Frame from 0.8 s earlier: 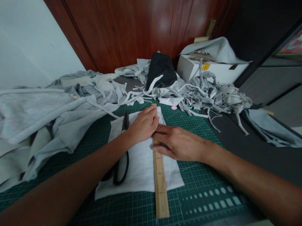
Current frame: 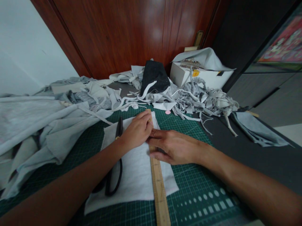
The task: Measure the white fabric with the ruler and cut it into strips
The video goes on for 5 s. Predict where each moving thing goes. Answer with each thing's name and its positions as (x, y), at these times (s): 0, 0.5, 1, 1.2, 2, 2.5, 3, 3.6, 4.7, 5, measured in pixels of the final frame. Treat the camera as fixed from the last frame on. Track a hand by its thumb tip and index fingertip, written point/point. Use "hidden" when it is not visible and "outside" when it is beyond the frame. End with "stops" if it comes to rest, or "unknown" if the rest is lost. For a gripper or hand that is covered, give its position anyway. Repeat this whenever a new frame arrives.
wooden ruler: (154, 156) (156, 155) (156, 155) (156, 155) (156, 154) (156, 152) (158, 151) (154, 151) stops
left hand: (152, 121)/(156, 121) (152, 121)/(156, 121) (152, 121)/(155, 120) (152, 122)/(156, 120) (152, 121)/(155, 120) (156, 126)/(154, 118) (156, 127)/(153, 118) (155, 126)/(152, 115) stops
right hand: (151, 155)/(153, 154) (152, 155)/(155, 154) (153, 154)/(153, 152) (153, 155)/(154, 152) (153, 155)/(155, 153) (159, 150)/(156, 149) (170, 186)/(173, 193) (159, 194)/(168, 181) (173, 203)/(167, 174) (157, 198)/(155, 162)

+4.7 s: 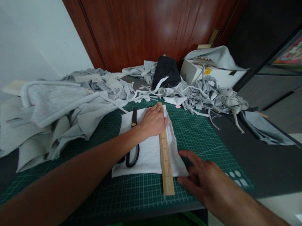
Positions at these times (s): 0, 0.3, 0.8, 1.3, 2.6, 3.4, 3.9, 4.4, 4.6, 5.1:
left hand: (167, 117)/(163, 108) (166, 118)/(162, 107) (167, 129)/(165, 108) (162, 143)/(164, 106) (166, 142)/(164, 107) stops
right hand: (181, 178)/(175, 157) (172, 167)/(170, 141) (177, 168)/(163, 119) (173, 156)/(160, 109) (174, 157)/(162, 109) (174, 155)/(161, 108) (174, 155)/(161, 110) (174, 155)/(161, 110) (173, 156)/(161, 110) (173, 149)/(161, 107)

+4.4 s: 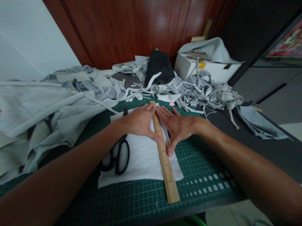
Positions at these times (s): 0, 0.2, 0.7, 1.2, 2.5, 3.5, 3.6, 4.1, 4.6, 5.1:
pink tailor's chalk: (172, 104) (172, 104) (172, 104) (172, 104) (172, 104) (172, 104) (172, 104) (173, 115) (174, 133) (176, 164)
right hand: (168, 158)/(154, 109) (167, 158)/(153, 109) (166, 151)/(154, 106) (165, 152)/(153, 108) (166, 151)/(154, 110) (171, 107)/(170, 107) (171, 106)/(169, 107) (175, 105)/(173, 106) (177, 109)/(179, 110) (178, 182)/(175, 168)

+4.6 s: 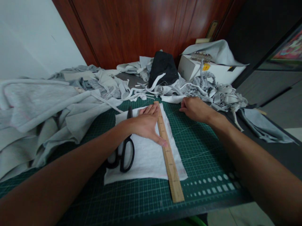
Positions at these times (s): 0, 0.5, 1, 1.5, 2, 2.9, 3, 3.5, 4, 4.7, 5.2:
pink tailor's chalk: (179, 133) (182, 164) (179, 168) (179, 170) (173, 155) (174, 155) (174, 150) (162, 100) (160, 102) (162, 96) (159, 96)
right hand: (181, 109)/(182, 110) (184, 181)/(180, 168) (184, 187)/(179, 169) (182, 188)/(182, 172) (170, 162)/(174, 154) (175, 169)/(175, 156) (172, 159)/(174, 150) (160, 102)/(163, 99) (161, 103)/(160, 101) (161, 98)/(162, 95) (156, 93)/(161, 98)

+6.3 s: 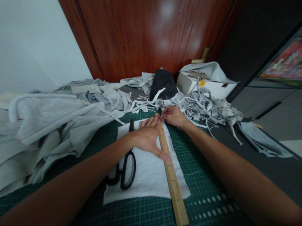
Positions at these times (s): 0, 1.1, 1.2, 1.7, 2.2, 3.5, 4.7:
pink tailor's chalk: (163, 117) (162, 122) (163, 121) (162, 119) (162, 119) (165, 125) (172, 150)
right hand: (162, 117)/(162, 116) (163, 123)/(163, 121) (163, 122)/(163, 121) (164, 120)/(164, 120) (163, 119)/(161, 119) (166, 125)/(164, 127) (173, 151)/(173, 151)

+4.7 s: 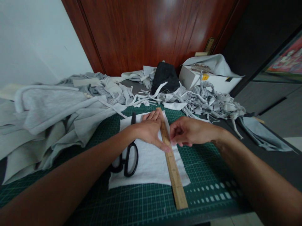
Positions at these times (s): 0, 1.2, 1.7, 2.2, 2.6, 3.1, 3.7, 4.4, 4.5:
pink tailor's chalk: (172, 142) (171, 140) (170, 143) (177, 160) (183, 181) (179, 154) (177, 135) (176, 151) (175, 150)
right hand: (173, 143)/(174, 143) (173, 141)/(173, 141) (174, 143)/(173, 145) (179, 159)/(179, 165) (186, 187)/(190, 197) (178, 152)/(178, 156) (176, 135)/(175, 136) (176, 150)/(177, 154) (176, 149)/(177, 153)

